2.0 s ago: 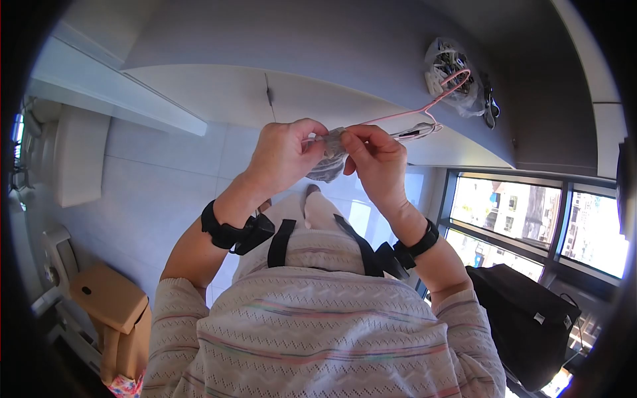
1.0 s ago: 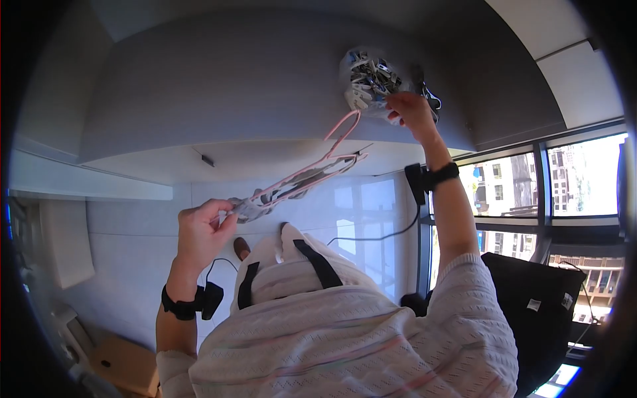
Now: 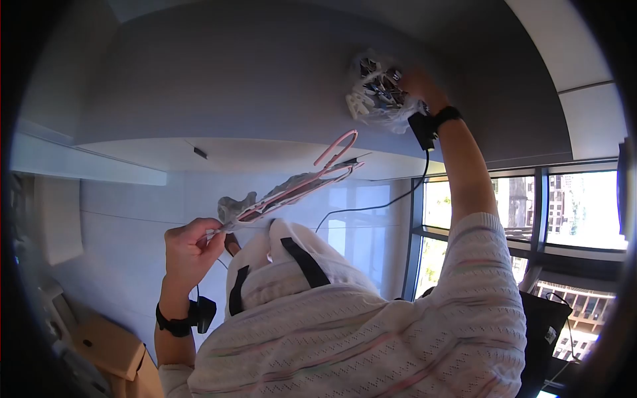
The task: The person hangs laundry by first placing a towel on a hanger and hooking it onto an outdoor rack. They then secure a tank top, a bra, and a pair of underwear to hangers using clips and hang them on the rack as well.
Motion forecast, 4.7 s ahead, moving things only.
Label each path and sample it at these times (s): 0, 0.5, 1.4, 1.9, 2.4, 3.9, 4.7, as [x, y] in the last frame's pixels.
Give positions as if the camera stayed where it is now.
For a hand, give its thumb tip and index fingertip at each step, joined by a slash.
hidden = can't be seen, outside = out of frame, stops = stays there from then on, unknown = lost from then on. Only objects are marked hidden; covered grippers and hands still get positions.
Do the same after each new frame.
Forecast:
pink wire hanger: [307, 183] [311, 187] [297, 188] [278, 196] [250, 225] [186, 200] [156, 209]
grey underwear: [274, 199] [275, 204] [261, 207] [255, 206] [246, 224] [205, 235] [188, 228]
metal clothes clip: hidden hidden hidden [273, 205] hidden [122, 223] [115, 218]
left hand: [219, 233]/[216, 230] [224, 232]/[220, 229] [224, 228]/[221, 223] [231, 221]/[227, 217] [232, 224]/[232, 222] [131, 239]/[129, 233] [129, 240]/[125, 234]
right hand: [405, 86]/[403, 82] [391, 88]/[390, 82] [398, 94]/[398, 87] [287, 204]/[259, 194] [252, 212]/[231, 210] [282, 203]/[280, 203] [246, 211]/[245, 211]

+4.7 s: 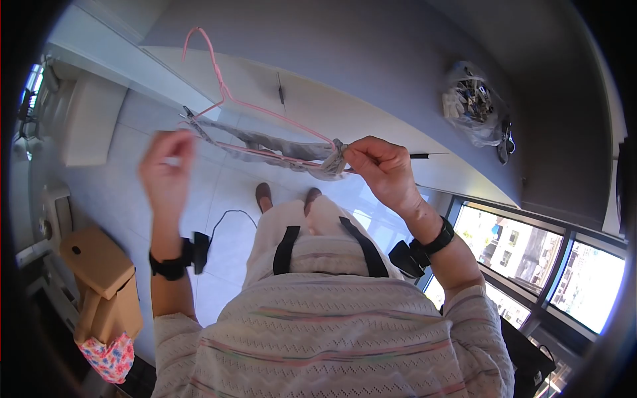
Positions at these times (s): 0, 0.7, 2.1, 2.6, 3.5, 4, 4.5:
pink wire hanger: [244, 119] [234, 113] [236, 138] [244, 133] [241, 139] [233, 147] [231, 143]
grey underwear: [274, 152] [318, 146] [338, 147] [347, 147] [340, 151] [328, 153] [328, 152]
metal clothes clip: [188, 113] [182, 110] [198, 137] [210, 134] [198, 138] [188, 149] [186, 145]
metal clothes clip: hidden hidden hidden hidden [413, 89] [414, 94] [354, 137]
left hand: [192, 144]/[191, 136] [310, 150]/[308, 143] [314, 153]/[319, 145] [323, 150]/[328, 144] [319, 155]/[323, 149] [310, 157]/[315, 151] [311, 157]/[312, 153]
right hand: [348, 155]/[345, 156] [341, 153]/[339, 150] [487, 114]/[487, 111] [489, 116]/[489, 116] [413, 94]/[413, 78] [421, 101]/[421, 92] [372, 145]/[365, 129]

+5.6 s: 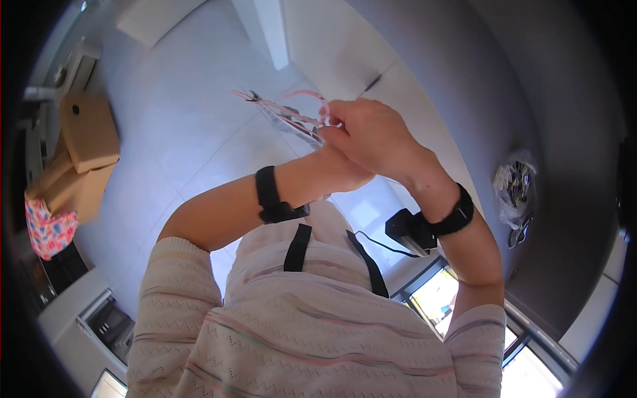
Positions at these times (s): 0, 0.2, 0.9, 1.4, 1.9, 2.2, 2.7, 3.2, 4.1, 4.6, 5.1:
pink wire hanger: [304, 115] [219, 148] [68, 287] [63, 315] [72, 324] [82, 340] [108, 363] [143, 392] outside outside outside
grey underwear: [297, 123] [207, 148] [82, 299] [88, 313] [98, 327] [92, 343] [105, 357] [139, 387] outside outside outside
metal clothes clip: [253, 98] [173, 140] [72, 294] [80, 331] [88, 342] [100, 359] hidden hidden outside outside outside
metal clothes clip: hidden hidden hidden hidden hidden hidden [88, 352] [126, 387] hidden hidden hidden
left hand: [384, 161]/[386, 159] [294, 181]/[294, 177] [108, 297]/[102, 291] [120, 317]/[118, 312] [128, 333]/[126, 334] [118, 359]/[116, 358] [117, 366]/[115, 365] [149, 392]/[148, 392] outside outside outside
right hand: [328, 128]/[330, 120] [232, 151]/[243, 148] [60, 287]/[63, 281] [52, 312]/[55, 309] [60, 320]/[64, 319] [76, 339]/[77, 336] [105, 366]/[104, 363] [141, 394]/[141, 392] outside unknown

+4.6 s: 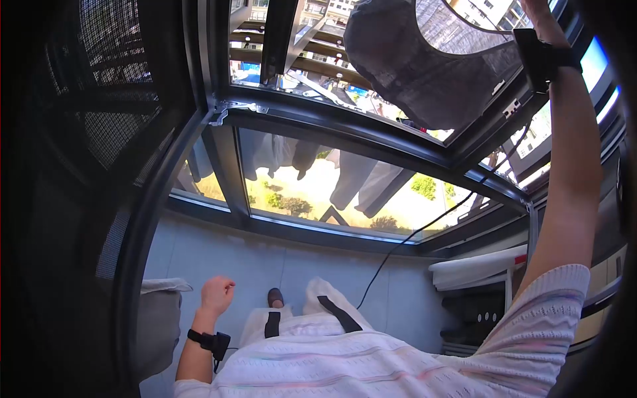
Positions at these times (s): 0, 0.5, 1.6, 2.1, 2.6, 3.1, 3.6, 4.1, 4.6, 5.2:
pink wire hanger: [419, 98] [371, 64] [328, 106] [323, 113] [330, 110] [339, 118] [342, 116] [327, 113] hidden hidden
grey underwear: [433, 75] [371, 101] [333, 127] [335, 131] [341, 134] [346, 137] [352, 140] [345, 141] hidden hidden
metal clothes clip: [368, 82] [334, 67] hidden hidden hidden hidden [323, 122] hidden hidden hidden
grey tank top: [159, 323] [159, 323] [159, 323] [159, 323] [159, 323] [159, 323] [159, 323] [159, 323] [159, 323] [92, 382]
left hand: [230, 288]/[233, 286] [235, 293]/[234, 290] [248, 304]/[245, 302] [251, 306]/[246, 303] [256, 297]/[252, 297] [264, 305]/[260, 305] [259, 306]/[255, 304] [259, 300]/[256, 300] [246, 319]/[244, 317] unknown
right hand: outside [374, 54]/[377, 59] [337, 104]/[338, 107] [332, 110]/[334, 114] [334, 116]/[337, 120] [343, 116]/[346, 120] [347, 115]/[350, 119] [328, 114]/[329, 122] [343, 110]/[343, 113] [313, 42]/[312, 42]

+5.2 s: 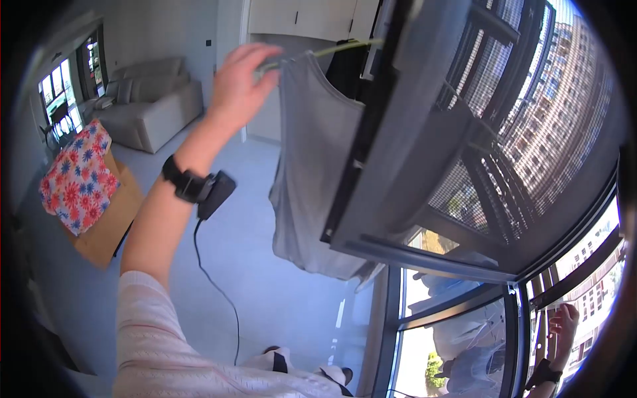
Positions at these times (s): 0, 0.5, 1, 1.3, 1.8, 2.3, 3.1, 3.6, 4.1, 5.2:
light green hanger: [353, 45] [392, 21] [242, 96] [207, 134] [212, 128] [231, 103] [259, 84] [273, 75] [276, 73] [284, 62]
grey tank top: [314, 174] [320, 166] [262, 200] [211, 208] [206, 177] [249, 136] [258, 113] [280, 87] [282, 97] [284, 82]
left hand: [275, 71]/[277, 52] [335, 31]/[333, 32] [194, 116]/[197, 120] [176, 144]/[177, 145] [189, 133]/[189, 133] [215, 106]/[215, 105] [244, 86]/[244, 86] [266, 84]/[267, 83] [273, 68]/[274, 66] [283, 59]/[283, 60]
right hand: [567, 305]/[566, 305] [467, 322]/[462, 322] [376, 319]/[370, 315] [278, 262]/[275, 262] [254, 152]/[255, 154] [271, 100]/[269, 104] [274, 84]/[275, 86] [270, 71]/[269, 75] [274, 73]/[275, 76] [297, 64]/[298, 65]

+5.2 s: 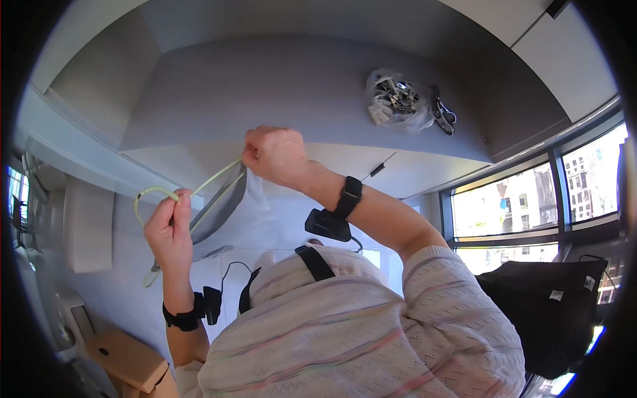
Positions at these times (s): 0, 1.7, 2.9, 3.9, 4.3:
light green hanger: [197, 199] [231, 173] [226, 177] [210, 192] [208, 191]
grey tank top: [237, 207] [268, 175] [264, 176] [242, 194] [246, 197]
left hand: [184, 196]/[185, 196] [208, 175]/[209, 178] [206, 178]/[207, 179] [227, 189]/[219, 184] [223, 192]/[215, 195]
right hand: [253, 147]/[257, 149] [394, 83]/[392, 84] [391, 90]/[391, 87] [230, 184]/[210, 169] [236, 186]/[220, 171]

